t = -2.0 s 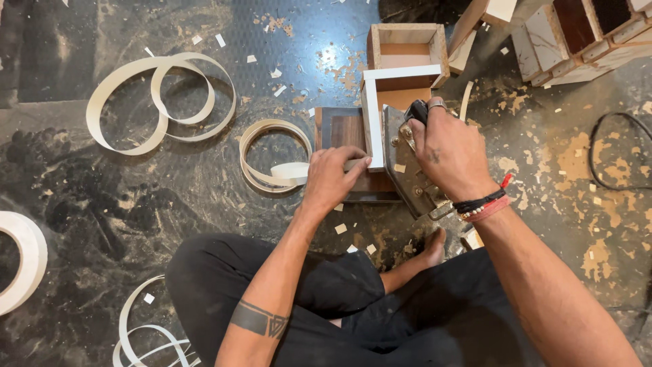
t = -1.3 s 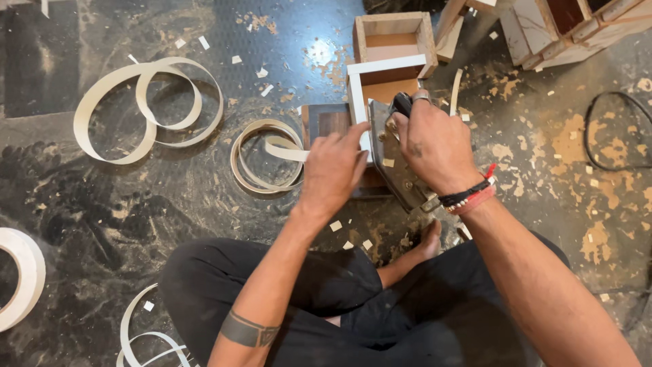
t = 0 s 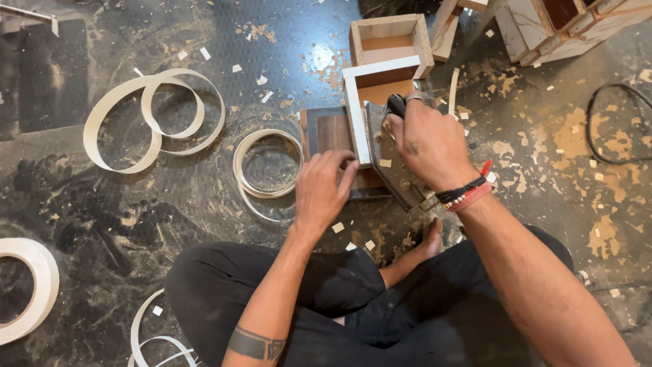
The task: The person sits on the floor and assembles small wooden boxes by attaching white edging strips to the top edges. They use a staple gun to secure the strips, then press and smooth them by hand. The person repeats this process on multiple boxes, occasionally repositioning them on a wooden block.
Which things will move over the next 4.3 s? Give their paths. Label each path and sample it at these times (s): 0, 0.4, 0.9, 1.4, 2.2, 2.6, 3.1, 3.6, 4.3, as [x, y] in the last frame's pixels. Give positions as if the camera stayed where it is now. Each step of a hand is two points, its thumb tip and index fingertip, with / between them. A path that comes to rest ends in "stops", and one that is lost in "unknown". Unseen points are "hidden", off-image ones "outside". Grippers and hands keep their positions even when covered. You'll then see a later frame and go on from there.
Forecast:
metal clothes iron with black handle: [398, 155] [397, 155] [395, 156] [400, 156] [498, 176] [495, 202] [502, 204] stops
left hand: [356, 166]/[351, 161] [368, 157]/[360, 158] [376, 176]/[371, 171] [356, 180]/[354, 164] [378, 164]/[380, 151] [379, 164]/[379, 150] [368, 168]/[366, 128] [365, 168]/[336, 113] [373, 166]/[359, 122]
right hand: [391, 117]/[413, 115] [391, 117]/[413, 115] [393, 116]/[412, 116] [397, 118]/[416, 115] [489, 143]/[507, 137] [486, 185]/[507, 185] [385, 117]/[392, 98] [338, 114]/[345, 62] [453, 81]/[454, 76]

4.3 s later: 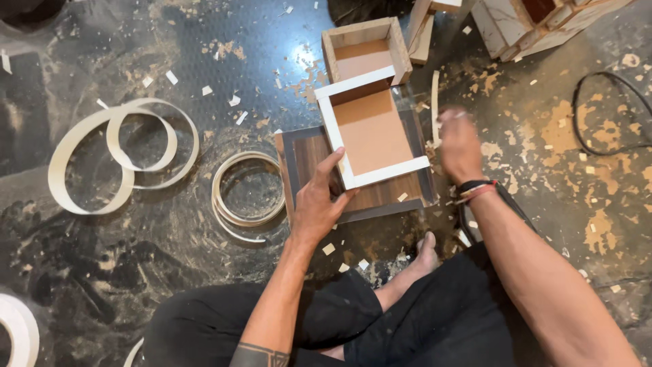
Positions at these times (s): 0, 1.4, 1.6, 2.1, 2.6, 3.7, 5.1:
small wooden box with white edging: [370, 128] [360, 127] [351, 141] [250, 67] stops
small wooden box with raw chipboard edges: [365, 51] [365, 51] [365, 51] [365, 51] [365, 51] [358, 173] [331, 156]
black power cord plug: hidden [606, 294] [606, 294] [606, 294] hidden hidden [594, 258]
left hand: [357, 190]/[337, 146] [399, 180]/[402, 156] [385, 192]/[386, 167] [331, 133]/[326, 96] [342, 207]/[334, 185] [347, 202]/[336, 191] [374, 207]/[356, 189]
right hand: [431, 98]/[432, 90] [425, 124]/[427, 78] [440, 123]/[445, 83] [407, 141]/[422, 108] [327, 104]/[334, 82] [468, 114]/[469, 104] [588, 258]/[582, 245]

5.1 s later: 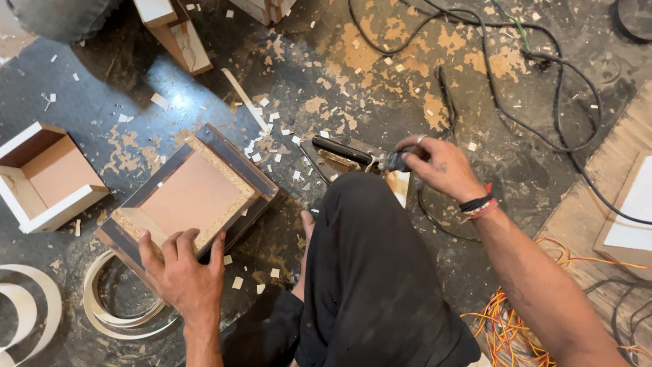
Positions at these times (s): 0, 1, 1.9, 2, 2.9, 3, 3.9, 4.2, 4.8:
small wooden box with raw chipboard edges: [186, 204] [182, 201] [176, 203] [177, 202] [217, 181] [219, 177] [203, 189] [195, 190] [198, 185]
tight coil of cream edging tape: [124, 294] [124, 294] [124, 294] [124, 294] [124, 294] [125, 289] [91, 311] [95, 327] [86, 323]
black power cord plug: [397, 161] [391, 171] [392, 166] [389, 169] hidden hidden [386, 178] [386, 178] hidden
left hand: [221, 236]/[193, 233] [220, 238]/[196, 237] [219, 234]/[197, 234] [220, 235]/[198, 235] [124, 291]/[123, 287] [140, 323]/[144, 323] [107, 313]/[100, 301] [149, 330]/[134, 310] [164, 291]/[152, 267]
right hand: [406, 157]/[401, 147] [391, 170]/[404, 170] [391, 154]/[391, 153] [388, 159]/[389, 157] [230, 229]/[215, 211] [227, 231]/[208, 215] [212, 238]/[193, 223] [208, 255]/[180, 246] [215, 229]/[190, 226]

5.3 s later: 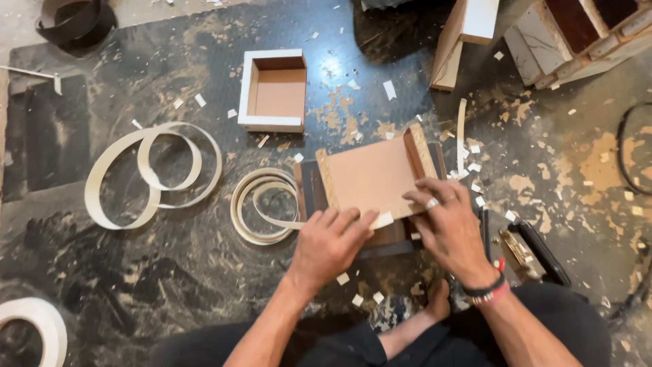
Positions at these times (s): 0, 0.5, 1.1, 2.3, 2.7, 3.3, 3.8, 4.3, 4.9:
right hand: [417, 218]/[407, 194] [407, 227]/[415, 187] [393, 230]/[408, 180] [414, 222]/[446, 174] [402, 217]/[413, 174] [405, 215]/[428, 168] [411, 216]/[436, 171] [413, 219]/[442, 174] [407, 228]/[437, 181]

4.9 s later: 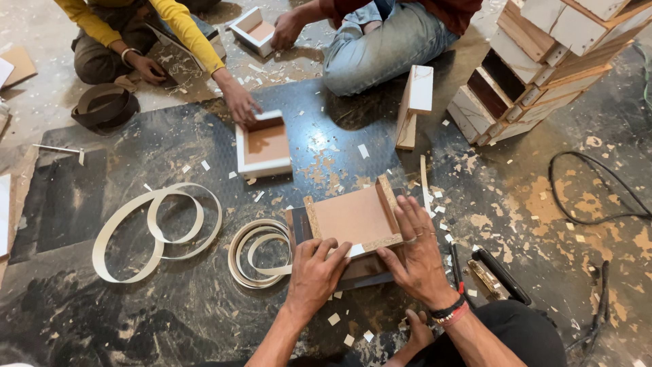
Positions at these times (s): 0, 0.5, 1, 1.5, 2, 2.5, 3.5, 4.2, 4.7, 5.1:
right hand: [380, 248]/[396, 206] [374, 262]/[374, 228] [375, 258]/[376, 218] [380, 256]/[382, 218] [377, 265]/[374, 231] [379, 256]/[381, 216] [424, 224]/[424, 226] [386, 245]/[413, 201] [385, 240]/[403, 204] [381, 243]/[403, 205]

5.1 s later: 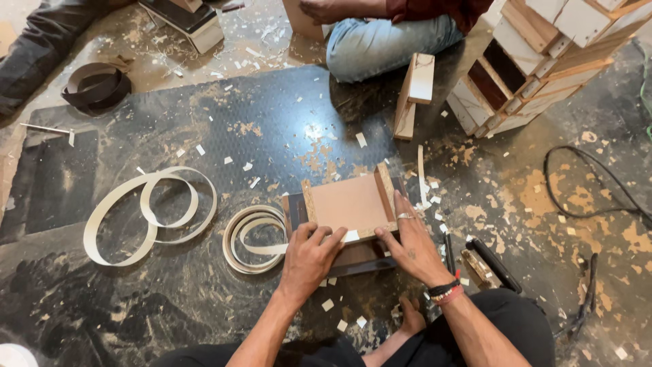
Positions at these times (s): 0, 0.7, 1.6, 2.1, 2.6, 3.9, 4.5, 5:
right hand: [377, 230]/[400, 193] [376, 229]/[398, 186] [369, 235]/[383, 196] unknown

